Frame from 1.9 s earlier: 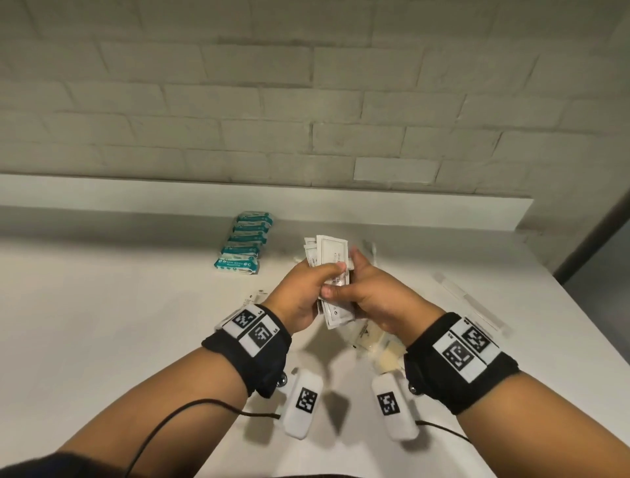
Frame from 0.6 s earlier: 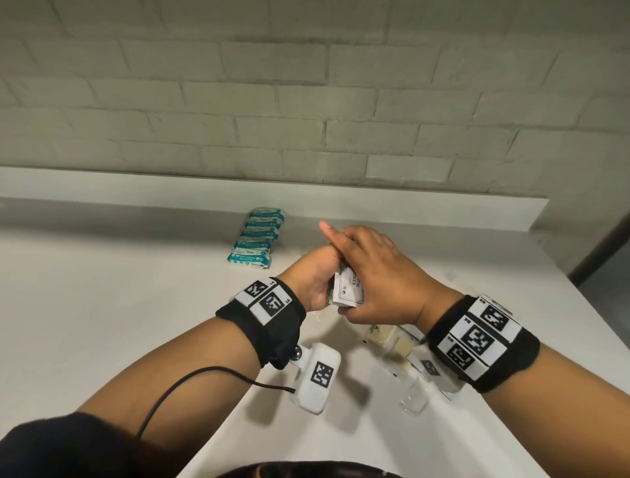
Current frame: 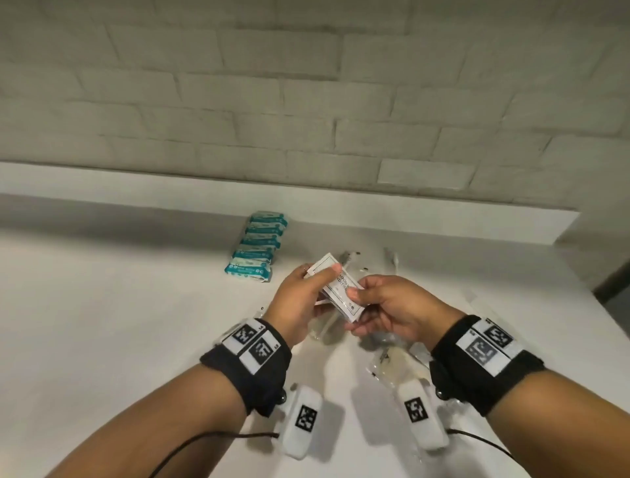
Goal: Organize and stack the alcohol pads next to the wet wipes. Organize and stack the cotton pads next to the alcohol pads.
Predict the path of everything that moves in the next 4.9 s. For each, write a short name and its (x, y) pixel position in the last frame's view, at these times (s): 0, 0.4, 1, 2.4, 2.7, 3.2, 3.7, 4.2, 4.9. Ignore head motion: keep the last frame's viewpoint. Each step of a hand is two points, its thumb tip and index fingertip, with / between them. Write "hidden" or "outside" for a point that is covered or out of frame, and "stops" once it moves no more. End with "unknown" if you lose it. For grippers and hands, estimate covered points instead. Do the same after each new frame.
stack of white alcohol pad packets: (338, 286) (314, 231) (320, 230) (320, 224) stops
bunch of slim white cotton pad sachets: hidden hidden hidden hidden hidden (396, 398) (408, 366) (405, 361) (404, 340)
clear wrapped toothbrush: hidden (330, 317) (330, 317) (312, 372) (315, 412) (296, 425) (295, 438) (293, 453) (293, 453)
left hand: (340, 266)/(338, 268) (308, 210)/(300, 218) (305, 214)/(298, 206) (322, 339)/(333, 324) (307, 347)/(340, 319) (336, 360)/(340, 359) (394, 338)/(384, 317) (399, 377)/(380, 351) (407, 354)/(394, 324)
right hand: (346, 297)/(345, 298) (322, 230)/(323, 239) (323, 224)/(317, 219) (347, 327)/(332, 327) (430, 361)/(423, 334) (480, 382)/(462, 366) (434, 375)/(432, 364) (455, 444)/(463, 431) (445, 407)/(446, 403)

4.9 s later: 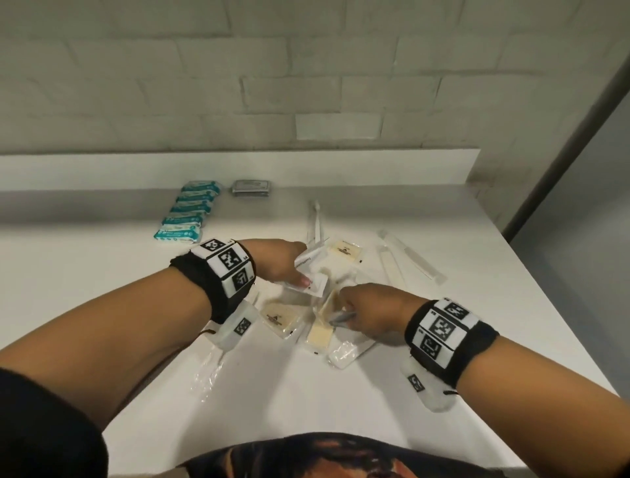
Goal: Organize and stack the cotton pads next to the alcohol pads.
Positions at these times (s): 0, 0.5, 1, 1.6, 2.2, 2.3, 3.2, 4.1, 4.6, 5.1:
bunch of slim white cotton pad sachets: (311, 271) (320, 232) (329, 235) (286, 223) (271, 245) (265, 249) (308, 247) (316, 240) (336, 224) (323, 224)
left hand: (309, 279)/(303, 260) (324, 250)/(305, 244) (330, 249)/(315, 247) (294, 235)/(293, 225) (282, 255)/(284, 241) (273, 257)/(274, 246) (313, 247)/(320, 234) (300, 235)/(305, 229) (297, 238)/(299, 234) (278, 246)/(278, 246)
right hand: (340, 317)/(343, 316) (370, 279)/(374, 262) (367, 281)/(377, 263) (338, 221)/(335, 221) (312, 238)/(309, 245) (318, 249)/(313, 249) (316, 239)/(314, 239) (319, 241)/(313, 232) (337, 228)/(332, 213) (326, 238)/(324, 230)

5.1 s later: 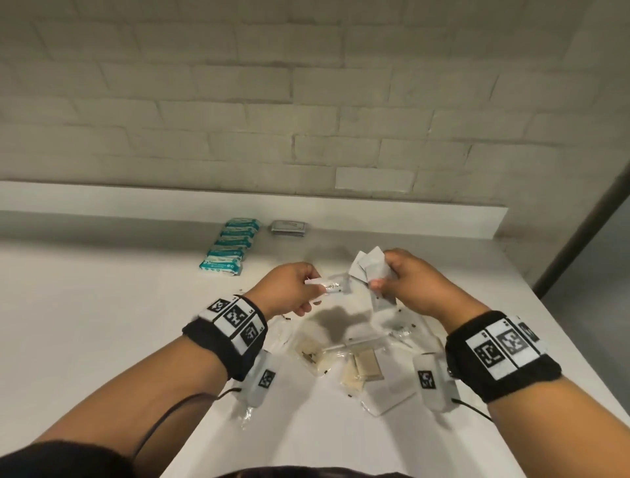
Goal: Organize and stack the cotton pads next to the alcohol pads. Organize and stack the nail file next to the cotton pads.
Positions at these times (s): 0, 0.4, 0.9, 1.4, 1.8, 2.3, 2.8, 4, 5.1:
bunch of slim white cotton pad sachets: (366, 269) (348, 269) (338, 283) (338, 301) (321, 248) (316, 285) (307, 286) (283, 241) (281, 245)
left hand: (323, 286)/(322, 286) (345, 247)/(350, 251) (347, 281)/(364, 266) (349, 291)/(370, 288) (334, 232)/(341, 229) (313, 264)/(302, 245) (309, 297)/(303, 290) (276, 251)/(273, 245) (319, 371)/(328, 342)
right hand: (369, 282)/(367, 274) (340, 277)/(348, 240) (318, 330)/(331, 225) (329, 315)/(325, 235) (336, 262)/(328, 265) (318, 285)/(321, 285) (309, 293)/(315, 288) (291, 247)/(292, 244) (353, 346)/(387, 351)

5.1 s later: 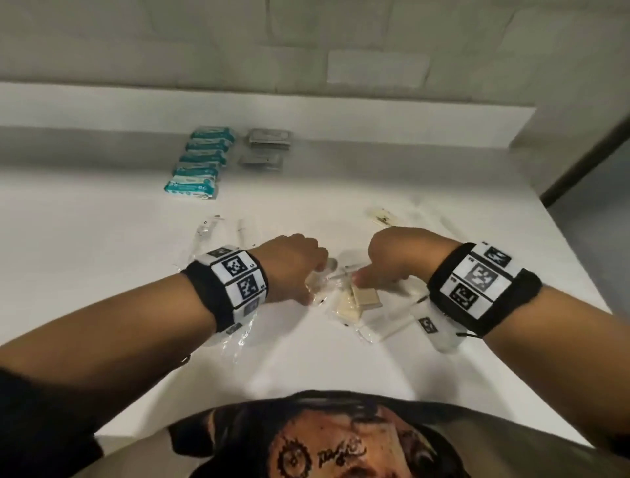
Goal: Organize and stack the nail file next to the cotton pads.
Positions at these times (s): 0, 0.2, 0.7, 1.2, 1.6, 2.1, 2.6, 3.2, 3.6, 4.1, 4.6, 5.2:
bunch of beige nail file packets: (356, 301) (353, 311) (355, 301) (388, 289) (411, 231) (402, 219) (399, 232) (444, 191) (412, 214) (322, 233) (285, 231) (280, 225)
left hand: (313, 302)/(322, 272) (320, 297)/(315, 271) (361, 286)/(338, 266) (378, 313)/(367, 276) (410, 251)/(392, 213) (391, 238)/(398, 212) (387, 251)/(401, 225) (445, 208)/(444, 188) (426, 226)/(422, 208) (335, 235)/(335, 220) (310, 225)/(314, 226) (314, 238)/(300, 221)
right hand: (351, 276)/(388, 280) (339, 298)/(363, 285) (464, 254)/(454, 232) (464, 307)/(481, 276) (487, 286)/(477, 265) (513, 233)/(495, 212) (477, 232)/(464, 215) (479, 218)/(466, 189) (419, 195)/(408, 166) (367, 234)/(364, 198) (335, 258)/(337, 258) (373, 219)/(372, 228)

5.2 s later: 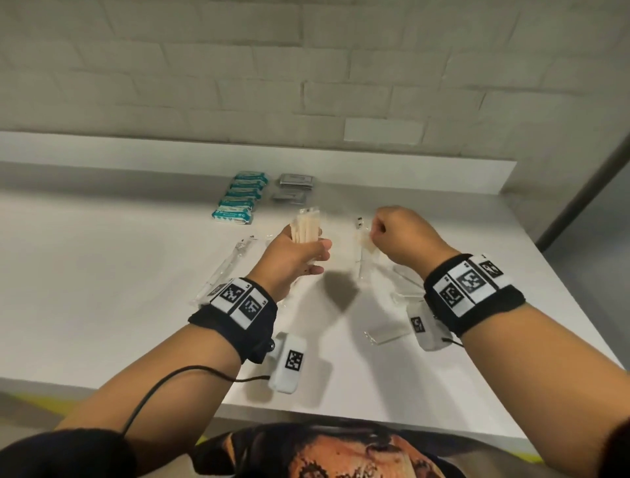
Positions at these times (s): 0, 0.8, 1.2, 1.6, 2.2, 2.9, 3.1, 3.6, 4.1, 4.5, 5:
bunch of beige nail file packets: (306, 229) (294, 246) (298, 249) (285, 253) (288, 251) (281, 259) (273, 257) (278, 260) (276, 246) (317, 333) (317, 333)
left hand: (330, 242)/(320, 231) (304, 249)/(309, 245) (311, 253)/(315, 243) (299, 251)/(306, 245) (298, 254)/(303, 245) (294, 254)/(302, 245) (280, 251)/(287, 237) (288, 248)/(295, 244) (291, 248)/(282, 231) (285, 233)/(286, 234) (273, 255)/(284, 246)
right hand: (376, 231)/(375, 239) (328, 240)/(322, 247) (321, 243)/(323, 239) (339, 232)/(341, 238) (314, 235)/(315, 241) (328, 242)/(333, 245) (323, 276)/(326, 276) (298, 251)/(304, 252) (313, 234)/(309, 220) (332, 232)/(339, 238) (312, 266)/(310, 273)

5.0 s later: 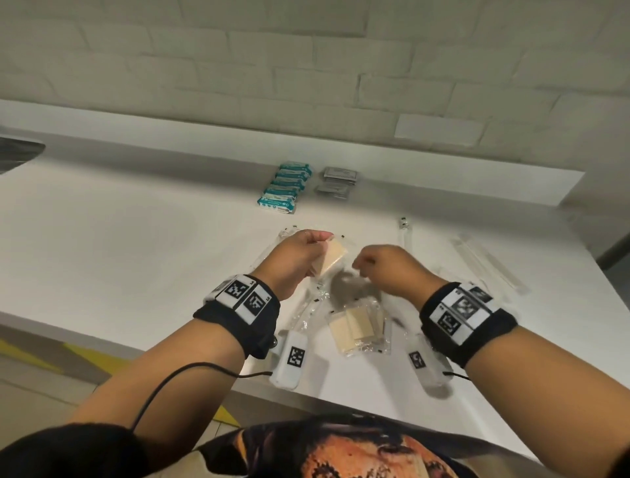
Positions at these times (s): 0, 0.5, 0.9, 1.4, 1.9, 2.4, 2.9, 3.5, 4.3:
bunch of beige nail file packets: (356, 327) (356, 327) (356, 327) (358, 325) (367, 300) (355, 310) (363, 320) (364, 318) (364, 312)
left hand: (322, 246)/(333, 238) (340, 242)/(333, 236) (343, 261)/(337, 243) (331, 321)/(335, 334) (358, 318)/(356, 315) (352, 323)/(349, 306) (363, 333)/(365, 289) (365, 327)/(364, 288) (357, 316)/(368, 281)
right hand: (358, 261)/(355, 268) (358, 258)/(359, 247) (367, 245)/(368, 248) (361, 295)/(383, 301) (370, 329)/(377, 319) (350, 320)/(369, 301) (366, 338)/(369, 298) (366, 327)/(370, 315) (368, 321)/(368, 311)

